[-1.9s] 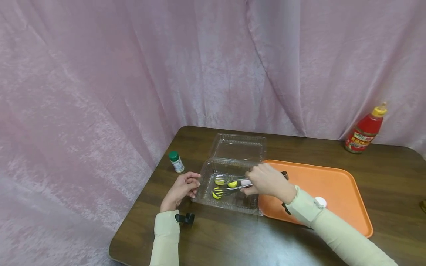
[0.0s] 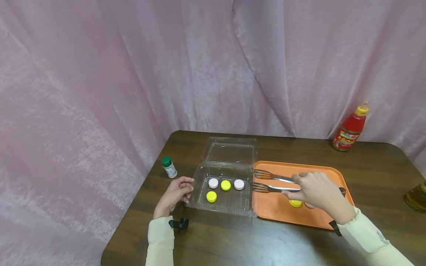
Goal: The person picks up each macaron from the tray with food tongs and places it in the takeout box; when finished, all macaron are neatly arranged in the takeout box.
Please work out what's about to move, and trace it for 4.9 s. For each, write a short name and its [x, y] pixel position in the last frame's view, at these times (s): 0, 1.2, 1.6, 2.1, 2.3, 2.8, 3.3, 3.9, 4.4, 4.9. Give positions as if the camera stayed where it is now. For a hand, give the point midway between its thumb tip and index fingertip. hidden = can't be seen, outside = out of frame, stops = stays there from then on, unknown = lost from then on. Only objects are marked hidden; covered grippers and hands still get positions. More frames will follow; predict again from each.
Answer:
metal food tongs: [290, 185] [324, 196] [326, 198] [328, 200] [327, 201] [319, 193] [307, 183] [286, 179] [267, 181] [254, 188]
yellow macaron: [296, 202] [296, 202] [296, 202] [295, 200] [294, 201] [284, 191] [270, 180] [250, 177] [234, 183] [227, 191]
right hand: [286, 188] [320, 201] [323, 203] [330, 206] [330, 207] [318, 201] [308, 190] [286, 185] [266, 187] [258, 192]

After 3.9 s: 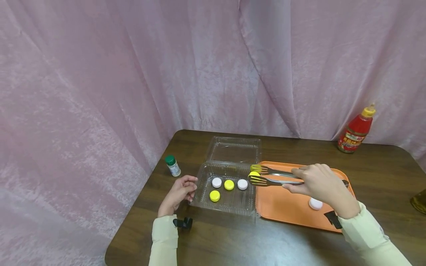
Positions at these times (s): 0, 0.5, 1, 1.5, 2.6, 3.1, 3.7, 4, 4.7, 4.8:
metal food tongs: [291, 180] [271, 182] [258, 188] [252, 191] [268, 189] [286, 191] [308, 196] [323, 200] [348, 210] [350, 212]
yellow macaron: [254, 177] [238, 183] [231, 191] [228, 197] stops
right hand: [290, 186] [270, 187] [262, 192] [256, 195] [266, 193] [279, 194] [306, 202] [320, 207] [345, 216] [348, 217]

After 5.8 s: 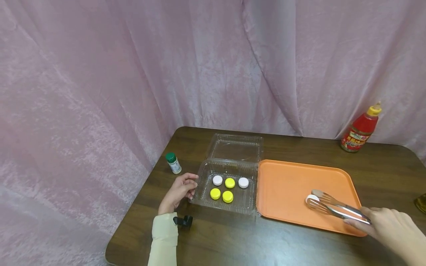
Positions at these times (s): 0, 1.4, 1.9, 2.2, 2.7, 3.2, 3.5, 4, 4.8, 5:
metal food tongs: [352, 214] [308, 187] [285, 185] [275, 185] [263, 186] [261, 188] [264, 187] [274, 181] [293, 170] [301, 168]
pale pink macaron: [312, 200] [268, 181] [249, 183] [244, 186] [240, 194] stops
right hand: [349, 220] [308, 195] [281, 190] [276, 192] [266, 193] [264, 194] [266, 194] [274, 187] [292, 173] [302, 171]

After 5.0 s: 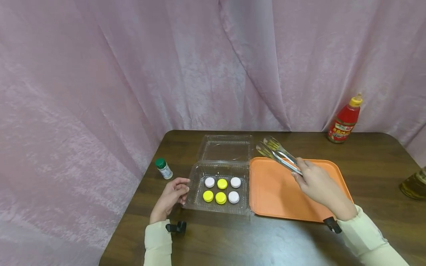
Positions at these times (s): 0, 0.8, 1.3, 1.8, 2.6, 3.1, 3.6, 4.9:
metal food tongs: [290, 163] [321, 171] [347, 178] [374, 184] [382, 191] [379, 192] [376, 192] [376, 192]
right hand: [292, 166] [317, 173] [344, 179] [372, 187] [382, 198] [378, 201] [379, 186] [270, 149]

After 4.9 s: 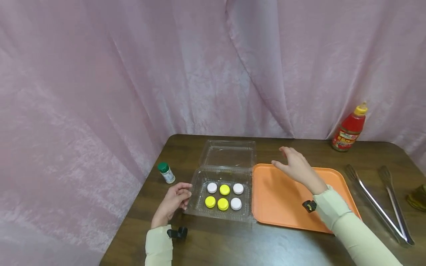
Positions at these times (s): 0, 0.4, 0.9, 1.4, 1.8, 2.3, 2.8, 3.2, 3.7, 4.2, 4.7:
clear plastic hinged takeout box: [224, 183] [224, 183] [224, 183] [225, 180] [224, 178] [223, 182] [222, 188] [221, 191] stops
left hand: [190, 190] [190, 190] [190, 190] [190, 190] [190, 190] [190, 190] [188, 190] [182, 193] [185, 201] [185, 201] [185, 209]
right hand: [273, 155] [254, 155] [249, 158] [252, 153] [254, 148] [254, 159] [254, 184] [256, 201] [253, 215] [253, 219] [252, 221]

